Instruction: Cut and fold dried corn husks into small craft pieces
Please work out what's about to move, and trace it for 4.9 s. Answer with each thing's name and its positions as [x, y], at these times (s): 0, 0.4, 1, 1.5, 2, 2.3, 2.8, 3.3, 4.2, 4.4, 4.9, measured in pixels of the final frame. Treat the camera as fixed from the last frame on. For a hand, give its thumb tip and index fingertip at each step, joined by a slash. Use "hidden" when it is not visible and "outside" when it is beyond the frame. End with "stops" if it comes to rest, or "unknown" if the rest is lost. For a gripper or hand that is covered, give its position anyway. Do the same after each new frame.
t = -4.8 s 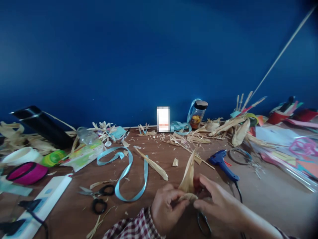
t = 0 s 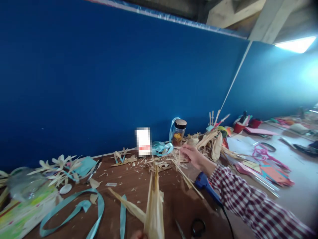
wide dried corn husk: hidden [154, 220] [163, 229] [155, 217] [149, 216] [154, 213] [158, 207] [158, 209] [153, 211] [152, 211] [155, 210]
thin short husk strip: hidden [172, 169] [153, 228] hidden hidden hidden hidden hidden hidden hidden hidden
right hand: [179, 148]/[181, 152] [185, 168]/[186, 171] [170, 232]/[173, 235] [164, 229]/[166, 229] [155, 233]/[155, 231] [156, 228]/[154, 227] [159, 216]/[156, 216] [158, 216]/[158, 220] [154, 219]/[154, 223] [154, 220]/[154, 223] [154, 221]/[152, 221]

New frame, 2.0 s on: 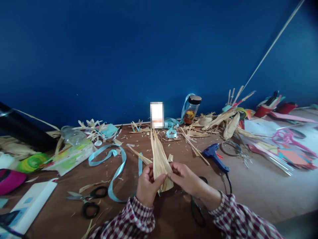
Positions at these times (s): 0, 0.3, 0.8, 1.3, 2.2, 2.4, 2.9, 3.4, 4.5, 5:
wide dried corn husk: [160, 165] [165, 163] [168, 160] [168, 161] [164, 162] [163, 162] [166, 161] [164, 160] [165, 165] [166, 163]
left hand: [166, 174]/[159, 164] [169, 177]/[161, 164] [172, 183]/[165, 168] [170, 177]/[168, 170] [173, 185]/[167, 170] [174, 186]/[167, 171] [172, 181]/[166, 169] [164, 172]/[162, 167] [164, 173]/[158, 166] [162, 171]/[158, 165]
right hand: [165, 174]/[165, 174] [166, 171]/[164, 172] [169, 164]/[166, 165] [168, 165]/[168, 168] [165, 166]/[165, 170] [165, 166]/[165, 170] [165, 165]/[163, 168] [162, 166]/[164, 170] stops

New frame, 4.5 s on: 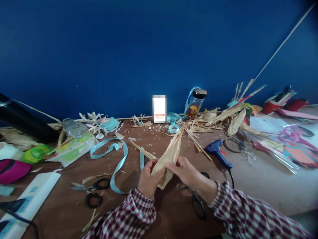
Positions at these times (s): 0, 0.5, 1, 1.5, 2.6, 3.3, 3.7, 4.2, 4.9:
wide dried corn husk: [168, 159] [168, 158] [173, 155] [173, 153] [174, 152] [174, 154] [171, 155] stops
left hand: [166, 167]/[161, 161] [165, 166]/[160, 159] [169, 171]/[163, 162] [169, 169]/[165, 162] [171, 170]/[168, 168] [172, 175]/[170, 169] [170, 170]/[167, 170] [171, 175]/[169, 171] [170, 172]/[166, 170]
right hand: [166, 164]/[164, 167] [166, 162]/[165, 166] [171, 156]/[170, 162] [172, 156]/[171, 159] [174, 157]/[175, 162] [175, 157]/[175, 162] [170, 160]/[173, 165] stops

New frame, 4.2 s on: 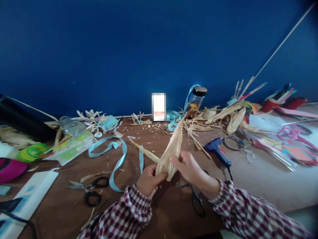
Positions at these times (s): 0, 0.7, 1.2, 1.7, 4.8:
large black-handled scissors: [195, 197] [195, 197] [195, 197] [195, 197] [182, 182]
left hand: [170, 173]/[169, 169] [170, 170]/[166, 168] [168, 176]/[167, 167] [160, 160]/[159, 158] [164, 168]/[163, 172]
right hand: [171, 158]/[171, 163] [171, 157]/[173, 163] [171, 155]/[172, 161] [170, 157]/[171, 161] [184, 196]/[179, 188]

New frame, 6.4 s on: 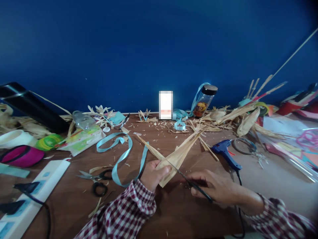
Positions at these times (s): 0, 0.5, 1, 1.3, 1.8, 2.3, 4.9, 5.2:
large black-handled scissors: [189, 182] [189, 181] [189, 181] [188, 180] [187, 180] [185, 179] [203, 181] [203, 181]
left hand: [172, 168]/[170, 168] [172, 167]/[169, 168] [171, 166]/[168, 168] [171, 166]/[168, 168] [172, 167]/[169, 168] [173, 170]/[171, 172] [172, 154]/[174, 157] [182, 163]/[177, 159]
right hand: [190, 191]/[183, 184] [190, 191]/[185, 190] [189, 190]/[184, 189] [188, 189]/[182, 187] [190, 190]/[180, 186] [186, 189]/[178, 181] [178, 161]/[180, 157] [181, 157]/[181, 152]

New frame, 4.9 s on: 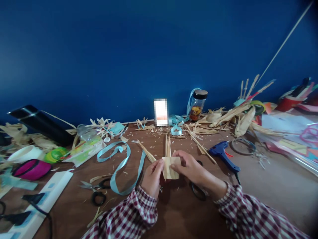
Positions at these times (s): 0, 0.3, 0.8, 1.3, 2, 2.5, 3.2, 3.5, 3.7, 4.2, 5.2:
wide dried corn husk: [171, 168] [174, 164] [175, 160] [174, 164] [171, 162] [169, 162] [172, 163] [169, 161] [166, 159] [167, 160] [167, 169]
thin short husk strip: hidden hidden [158, 156] [149, 149] [136, 141] stops
left hand: [165, 159]/[169, 162] [175, 167]/[172, 164] [161, 157]/[161, 156] [165, 158]/[164, 151] [167, 160]/[168, 163] [164, 158]/[166, 167] [163, 165]/[168, 153] [164, 164]/[168, 159] [166, 164]/[164, 156] [167, 166]/[167, 156] [165, 163]/[165, 153]
right hand: [170, 165]/[174, 161] [174, 161]/[175, 157] [176, 156]/[177, 156] [175, 159]/[174, 159] [169, 165]/[170, 164] [175, 156]/[173, 161] [178, 153]/[180, 163] [177, 153]/[176, 159] [174, 159]/[172, 158] stops

